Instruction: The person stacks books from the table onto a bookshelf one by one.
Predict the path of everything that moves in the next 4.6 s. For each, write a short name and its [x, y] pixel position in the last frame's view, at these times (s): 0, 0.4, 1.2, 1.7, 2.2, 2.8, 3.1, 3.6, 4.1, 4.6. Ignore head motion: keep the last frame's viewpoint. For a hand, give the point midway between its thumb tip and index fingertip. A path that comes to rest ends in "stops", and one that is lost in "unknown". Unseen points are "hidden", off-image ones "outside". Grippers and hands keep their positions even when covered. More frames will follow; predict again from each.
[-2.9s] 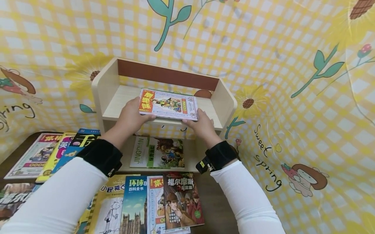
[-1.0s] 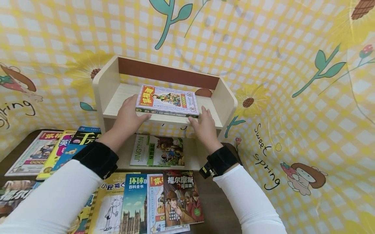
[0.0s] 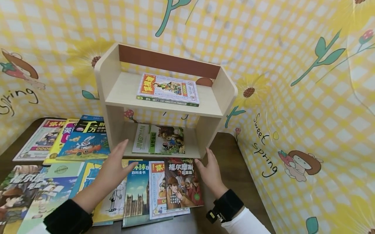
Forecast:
left hand: [127, 150] [132, 168] [134, 176] [135, 180] [139, 183] [137, 184] [135, 185] stops
right hand: [195, 152] [196, 169] [186, 190] stops

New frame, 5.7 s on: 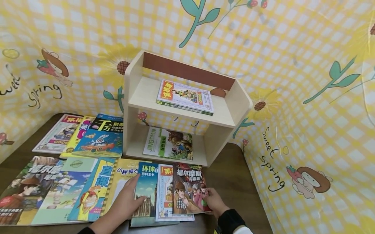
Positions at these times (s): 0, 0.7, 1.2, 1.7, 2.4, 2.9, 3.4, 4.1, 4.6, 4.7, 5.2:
dark brown Sherlock Holmes book: [190, 189] [178, 197] [170, 196] [167, 194] [168, 182] [167, 165] [168, 163] [168, 155] [169, 155] [169, 154] [171, 150]
left hand: [138, 184] [146, 185] [145, 183] [144, 178] [146, 175] unknown
right hand: [198, 192] [191, 191] [184, 184] [182, 179] [188, 168] [181, 170] [183, 170] [182, 164] [180, 161] stops

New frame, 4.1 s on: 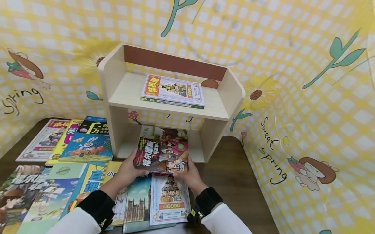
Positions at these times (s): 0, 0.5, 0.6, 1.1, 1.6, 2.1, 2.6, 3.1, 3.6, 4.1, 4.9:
dark brown Sherlock Holmes book: [161, 155] [162, 154] [163, 154] [164, 149] [164, 145] [165, 143] stops
white book with red title banner: [170, 195] [170, 195] [170, 195] [170, 195] [170, 195] [170, 195] [170, 195] [170, 195] [170, 195] [170, 195] [176, 227]
left hand: [139, 158] [140, 155] [142, 154] [143, 153] [143, 150] [143, 146] [144, 147] [143, 148] [140, 148] [135, 162] [156, 195]
right hand: [176, 163] [175, 159] [175, 158] [175, 156] [174, 152] [174, 149] unknown

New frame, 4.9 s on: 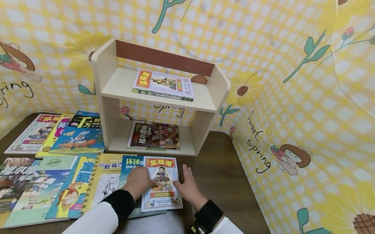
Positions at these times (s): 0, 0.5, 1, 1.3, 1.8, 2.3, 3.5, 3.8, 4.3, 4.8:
left hand: [148, 184] [146, 184] [145, 183] [143, 183] [146, 184] [149, 173] [140, 167] [136, 161] [137, 161] [135, 167]
right hand: [173, 171] [178, 174] [180, 175] [182, 176] [188, 175] [188, 177] [172, 177] [173, 177] [174, 169] [174, 169]

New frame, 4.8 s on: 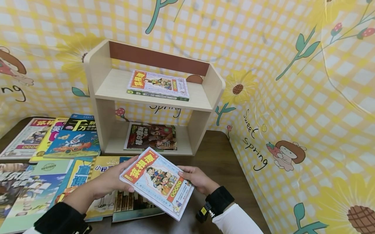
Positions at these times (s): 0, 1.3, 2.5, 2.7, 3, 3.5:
white book with red title banner: [158, 183] [142, 159] [162, 106] [161, 102] [160, 99] hidden
left hand: [132, 168] [115, 162] [133, 106] [135, 101] [136, 100] unknown
right hand: [171, 169] [165, 166] [184, 114] [183, 109] [178, 105] unknown

